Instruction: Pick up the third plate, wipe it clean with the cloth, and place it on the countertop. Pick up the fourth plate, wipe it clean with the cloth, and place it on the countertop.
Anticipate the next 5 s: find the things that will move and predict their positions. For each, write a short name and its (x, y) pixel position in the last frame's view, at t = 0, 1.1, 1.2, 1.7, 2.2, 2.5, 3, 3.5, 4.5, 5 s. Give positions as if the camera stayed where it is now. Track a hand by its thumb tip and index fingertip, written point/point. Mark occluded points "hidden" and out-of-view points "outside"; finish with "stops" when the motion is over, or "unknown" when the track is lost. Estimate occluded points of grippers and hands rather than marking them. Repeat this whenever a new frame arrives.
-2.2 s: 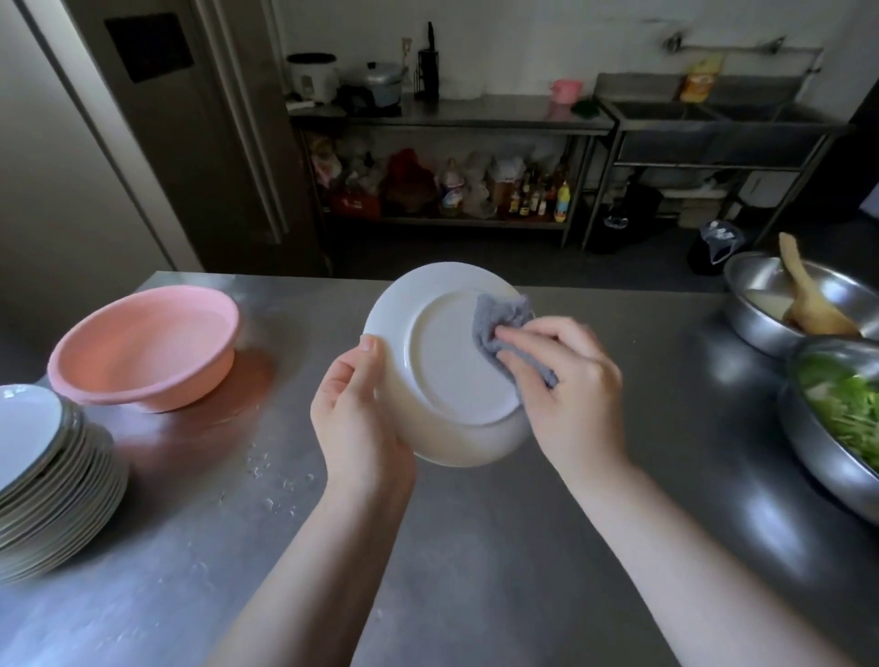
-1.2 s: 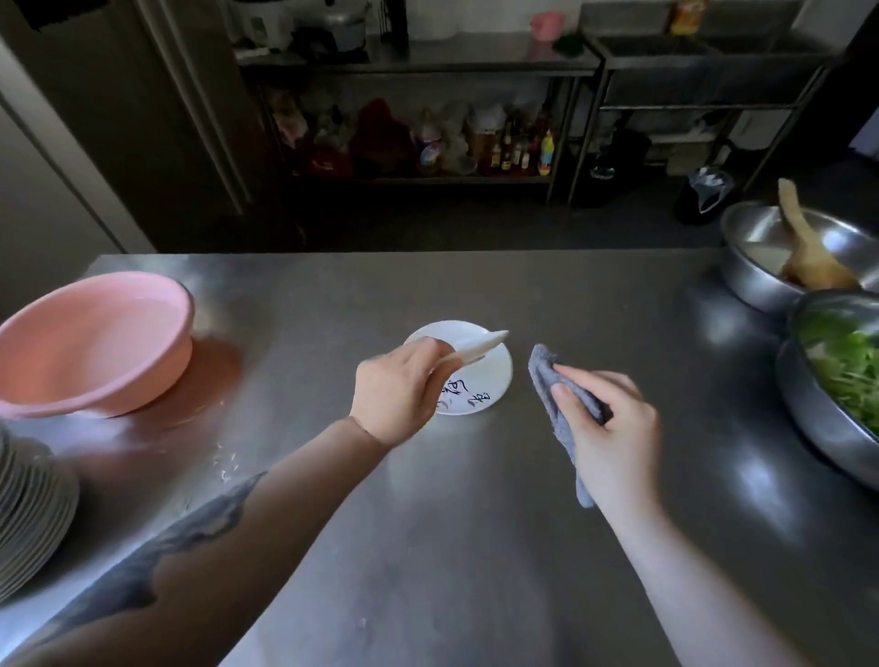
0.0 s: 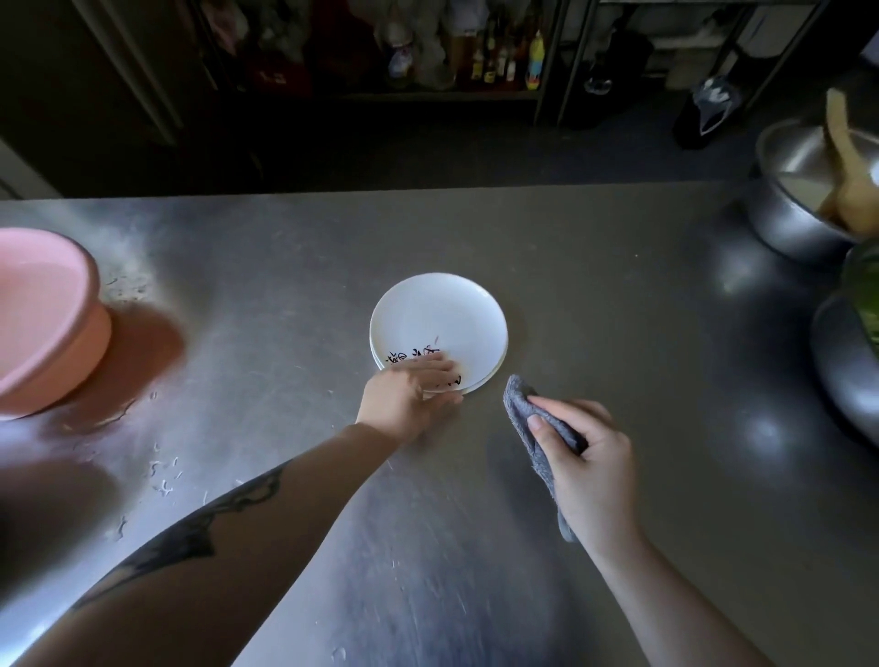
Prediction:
gray cloth: (536, 433) outside outside outside outside outside (460, 607) (499, 599) (419, 551) (478, 554)
white plate with calligraphy: outside outside outside outside outside (17, 471) (406, 544) (452, 558) (462, 556) (454, 559)
left hand: (457, 399)/(456, 382) outside outside outside outside outside (297, 651)/(279, 618) (375, 647)/(359, 628) (352, 590)/(363, 552) (359, 561)/(360, 531)
right hand: (535, 419)/(529, 399) outside outside outside outside outside (470, 617)/(449, 594) (505, 602)/(492, 586) (428, 586)/(419, 579) (495, 575)/(478, 550)

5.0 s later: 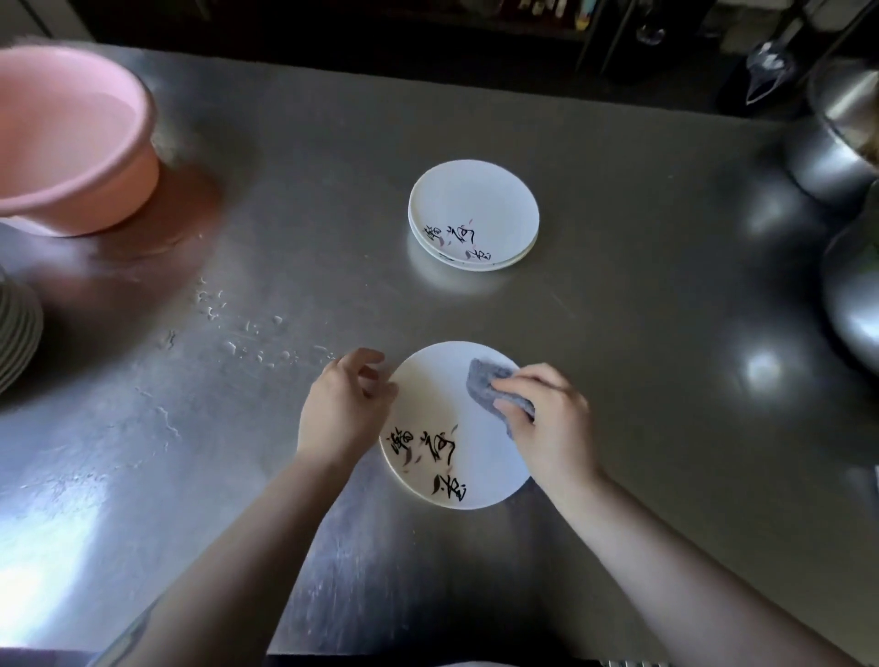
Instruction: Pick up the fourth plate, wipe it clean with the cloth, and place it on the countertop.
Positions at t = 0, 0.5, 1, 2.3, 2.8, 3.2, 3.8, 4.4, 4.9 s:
gray cloth: (493, 388) (466, 358) (469, 371) (476, 372) (482, 372) (453, 463) (529, 435) (550, 427) (588, 315)
white plate with calligraphy: (457, 425) (469, 432) (474, 445) (457, 427) (455, 414) (457, 412) (456, 409) (450, 388) (469, 302)
left hand: (385, 384)/(388, 362) (401, 403)/(399, 400) (398, 423)/(392, 417) (379, 402)/(375, 407) (385, 382)/(374, 395) (382, 384)/(375, 399) (455, 498)/(448, 476) (439, 426)/(430, 426) (417, 272)/(420, 282)
right hand: (505, 406)/(493, 385) (474, 376)/(466, 369) (474, 386)/(472, 372) (488, 379)/(479, 376) (498, 377)/(486, 374) (455, 472)/(443, 466) (524, 425)/(519, 409) (546, 410)/(543, 392) (577, 292)/(583, 268)

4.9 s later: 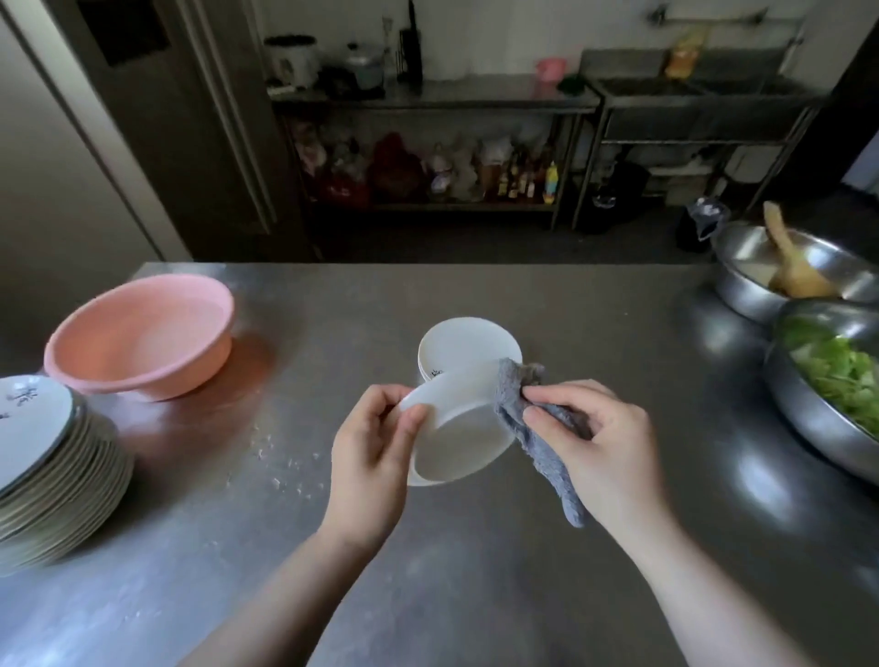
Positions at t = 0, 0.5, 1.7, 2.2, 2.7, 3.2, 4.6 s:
gray cloth: (536, 426) (458, 264) (473, 230) (459, 238) (490, 242) (513, 323) (433, 248)
white plate with calligraphy: (456, 424) (488, 293) (450, 326) (443, 329) (434, 318) (426, 289) (442, 332)
left hand: (419, 406)/(421, 413) (400, 284)/(424, 286) (380, 276)/(397, 286) (379, 279)/(396, 286) (353, 281)/(369, 286) (343, 290)/(362, 278) (369, 286)/(386, 293)
right hand: (528, 412)/(525, 395) (476, 290)/(467, 256) (478, 243)/(469, 220) (470, 254)/(453, 240) (494, 246)/(481, 234) (507, 320)/(502, 304) (447, 260)/(430, 242)

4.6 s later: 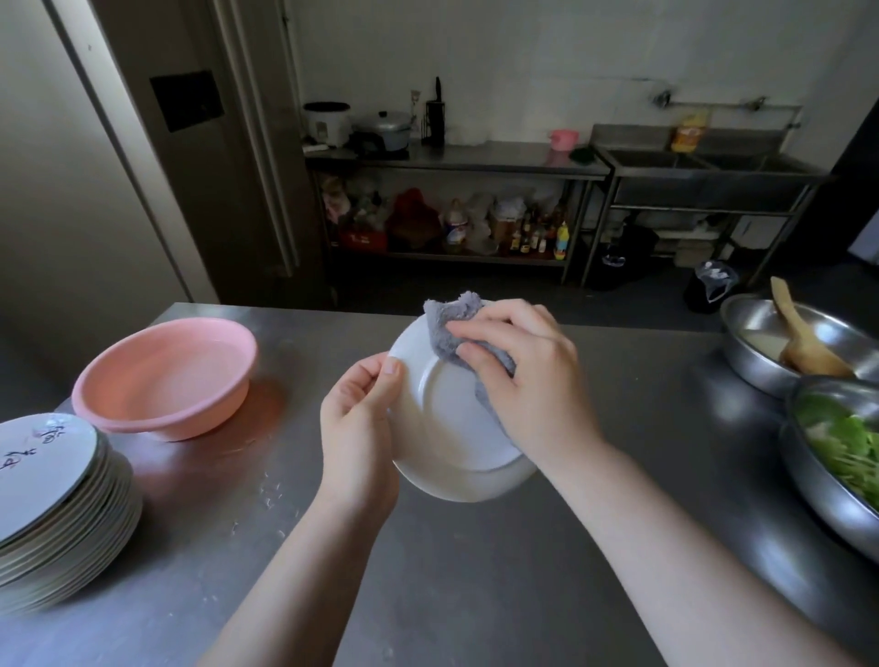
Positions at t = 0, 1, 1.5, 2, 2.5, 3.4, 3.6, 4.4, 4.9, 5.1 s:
gray cloth: (460, 330) (499, 334) (515, 355) (540, 361) (523, 339) (443, 342) (528, 374) (519, 402) (566, 477) (571, 474)
white plate with calligraphy: (464, 408) (451, 414) (449, 415) (466, 415) (461, 405) (460, 434) (446, 392) (430, 386) (474, 385) (468, 410)
left hand: (398, 361)/(414, 369) (378, 361)/(394, 366) (388, 352)/(406, 355) (408, 424)/(413, 366) (397, 389)/(408, 359) (406, 401)/(415, 374) (384, 380)/(383, 357) (368, 391)/(371, 373) (463, 397)/(469, 382) (460, 441)/(486, 417)
right hand: (472, 341)/(458, 324) (491, 351)/(489, 321) (486, 369)/(501, 335) (511, 369)/(525, 340) (517, 347)/(512, 328) (461, 355)/(444, 345) (515, 353)/(505, 335) (513, 390)/(504, 373) (565, 446)/(564, 430) (573, 448)/(571, 431)

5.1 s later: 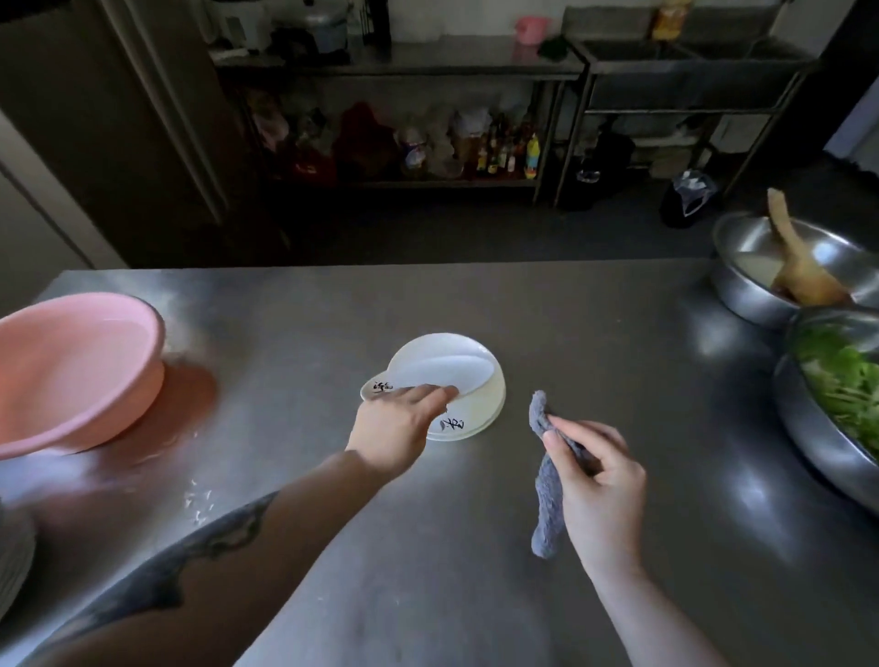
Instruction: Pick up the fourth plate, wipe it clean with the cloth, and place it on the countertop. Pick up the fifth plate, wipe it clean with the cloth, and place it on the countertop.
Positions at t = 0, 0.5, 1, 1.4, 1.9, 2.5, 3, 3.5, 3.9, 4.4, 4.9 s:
gray cloth: (549, 472) (538, 473) (525, 479) (522, 483) (462, 522) (43, 664) outside outside (39, 622) (442, 658) (488, 656)
white plate with calligraphy: (429, 381) (445, 388) (445, 388) (447, 384) (452, 374) stops
white plate with calligraphy: outside outside outside outside outside outside outside outside (15, 495) (384, 604) (422, 628)
left hand: (419, 426)/(447, 398) (461, 438)/(468, 414) (462, 435)/(468, 417) (470, 432)/(473, 411) (327, 530)/(333, 510) outside outside outside outside (281, 653)/outside outside
right hand: (550, 436)/(548, 420) (538, 443)/(536, 427) (525, 451)/(522, 434) (523, 455)/(520, 438) (447, 515)/(446, 498) outside outside outside (42, 588)/(33, 573) (437, 634)/(432, 628) (487, 645)/(467, 631)

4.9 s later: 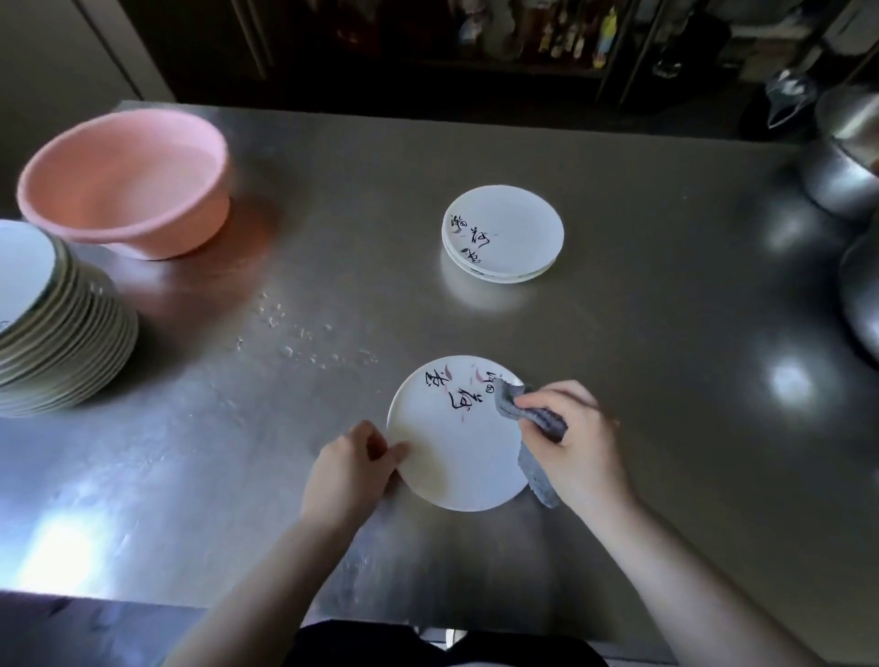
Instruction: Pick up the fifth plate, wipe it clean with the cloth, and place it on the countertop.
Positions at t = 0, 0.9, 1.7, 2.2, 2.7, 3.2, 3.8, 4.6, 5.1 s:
gray cloth: (530, 429) (472, 409) (448, 370) (454, 373) (452, 374) (460, 371) (480, 360) (433, 452) (474, 383)
white plate with calligraphy: (461, 432) (462, 439) (466, 432) (474, 436) (472, 432) (477, 429) (481, 418) (471, 411) (466, 407)
left hand: (400, 444)/(381, 457) (382, 418)/(398, 390) (419, 379)/(413, 373) (432, 374)/(419, 376) (427, 374)/(412, 377) (426, 376)/(413, 381) (424, 374)/(409, 380) (401, 395)/(399, 406) (398, 402)/(389, 410)
right hand: (529, 425)/(514, 408) (484, 423)/(470, 419) (453, 383)/(453, 382) (464, 384)/(454, 375) (462, 379)/(454, 377) (471, 373)/(463, 372) (493, 363)/(485, 367) (435, 448)/(423, 446) (481, 382)/(472, 376)

